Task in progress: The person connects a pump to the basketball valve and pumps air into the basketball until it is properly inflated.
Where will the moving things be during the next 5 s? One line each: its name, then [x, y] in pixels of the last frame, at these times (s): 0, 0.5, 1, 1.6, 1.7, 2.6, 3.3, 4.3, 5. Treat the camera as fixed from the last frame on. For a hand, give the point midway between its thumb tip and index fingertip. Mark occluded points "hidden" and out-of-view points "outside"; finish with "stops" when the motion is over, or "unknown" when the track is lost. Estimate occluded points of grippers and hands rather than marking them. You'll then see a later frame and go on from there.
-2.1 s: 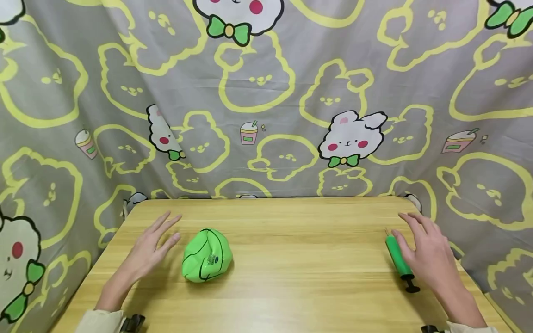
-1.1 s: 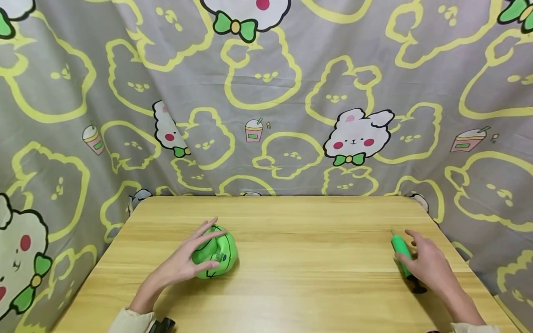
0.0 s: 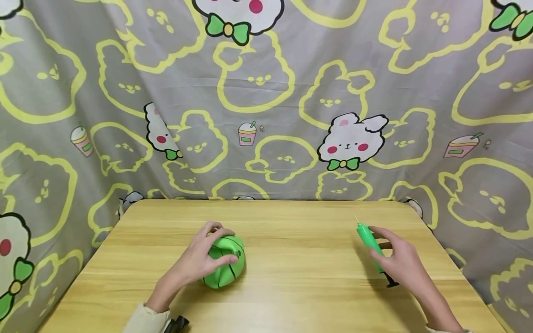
small green basketball: [222, 262] [218, 272] [224, 273] [235, 269] [236, 269] [237, 276] [241, 279] stops
green hand pump with black plunger: [374, 250] [354, 243] [341, 243] [327, 253] [324, 256] [310, 270] [306, 265] [301, 257] [300, 258]
left hand: [236, 249] [237, 252] [245, 251] [258, 257] [259, 258] [260, 267] [263, 274] stops
right hand: [371, 239] [350, 232] [336, 236] [318, 251] [315, 254] [301, 273] [299, 270] [294, 262] [291, 264]

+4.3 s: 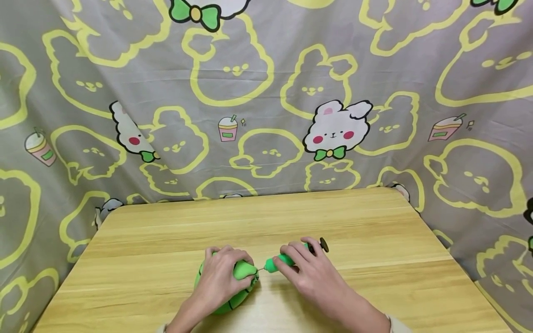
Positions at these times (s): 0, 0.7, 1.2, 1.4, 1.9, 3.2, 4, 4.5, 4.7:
small green basketball: [227, 283] [228, 285] [227, 285] [227, 285] [227, 285] [223, 287] [200, 241] [192, 230] [194, 231]
green hand pump with black plunger: [291, 257] [289, 259] [287, 259] [286, 259] [284, 259] [272, 261] [255, 246] [244, 238] [247, 240]
left hand: [251, 275] [249, 276] [251, 277] [251, 277] [251, 276] [244, 276] [225, 244] [213, 232] [217, 233]
right hand: [283, 263] [280, 265] [276, 265] [274, 265] [273, 265] [259, 268] [244, 250] [259, 246] [262, 249]

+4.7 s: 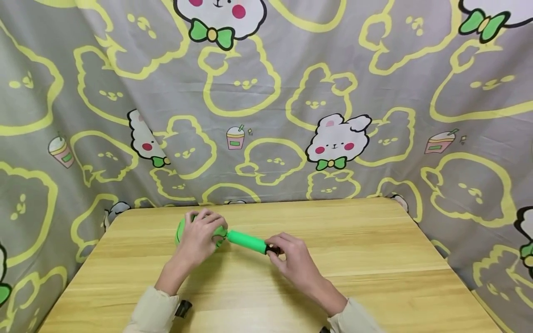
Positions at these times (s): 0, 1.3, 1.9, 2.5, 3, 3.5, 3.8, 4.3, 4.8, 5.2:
left hand: [223, 235] [269, 254] [265, 244] [265, 243] [264, 246] [266, 247] [266, 250] [258, 243] [254, 242] [257, 245]
right hand: [266, 251] [272, 260] [301, 258] [303, 251] [280, 252] [271, 246] [269, 251] [287, 252] [295, 247] [286, 253]

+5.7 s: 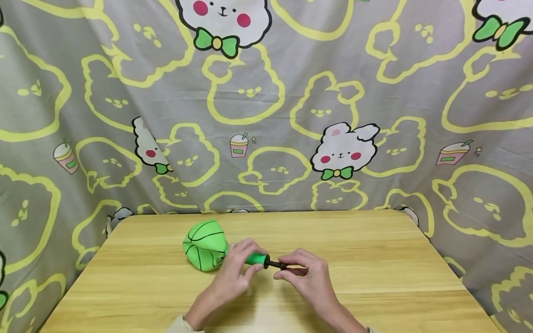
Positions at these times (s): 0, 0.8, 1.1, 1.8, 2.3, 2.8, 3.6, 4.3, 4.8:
green hand pump with black plunger: [252, 258] [247, 255] [242, 251] [241, 251] [249, 258] [251, 257] [239, 248] [243, 251] [248, 258]
left hand: [266, 264] [260, 259] [255, 254] [255, 254] [263, 262] [264, 262] [251, 252] [257, 253] [265, 261]
right hand: [276, 270] [282, 267] [293, 263] [287, 262] [272, 267] [273, 268] [296, 259] [289, 262] [277, 267]

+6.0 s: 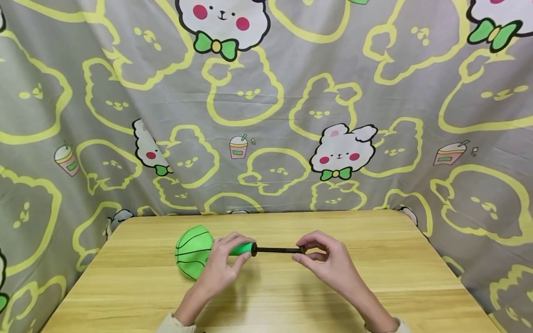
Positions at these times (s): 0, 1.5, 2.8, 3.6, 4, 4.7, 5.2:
green hand pump with black plunger: [239, 249] [250, 259] [240, 249] [252, 259] [250, 257] [239, 246] [244, 251]
left hand: [254, 250] [266, 262] [255, 251] [266, 262] [265, 259] [252, 248] [258, 253]
right hand: [295, 254] [272, 266] [289, 255] [273, 264] [277, 263] [299, 252] [291, 258]

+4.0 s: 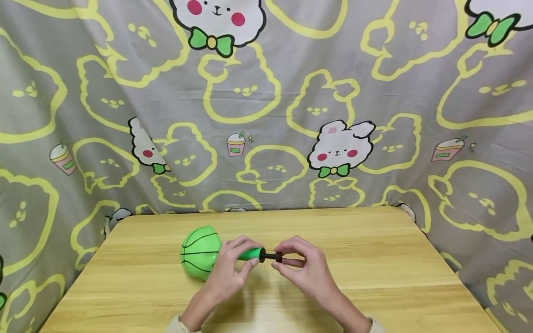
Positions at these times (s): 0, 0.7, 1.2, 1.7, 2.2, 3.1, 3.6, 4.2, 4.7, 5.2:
green hand pump with black plunger: [247, 254] [236, 244] [241, 249] [248, 255] [251, 257] [237, 245] [242, 251] [247, 253] [244, 240] [244, 235]
left hand: [262, 256] [249, 246] [255, 251] [263, 258] [265, 260] [251, 247] [257, 252] [261, 256] [258, 241] [258, 235]
right hand: [275, 260] [296, 249] [288, 256] [274, 261] [274, 264] [297, 252] [285, 256] [268, 259] [280, 242] [303, 235]

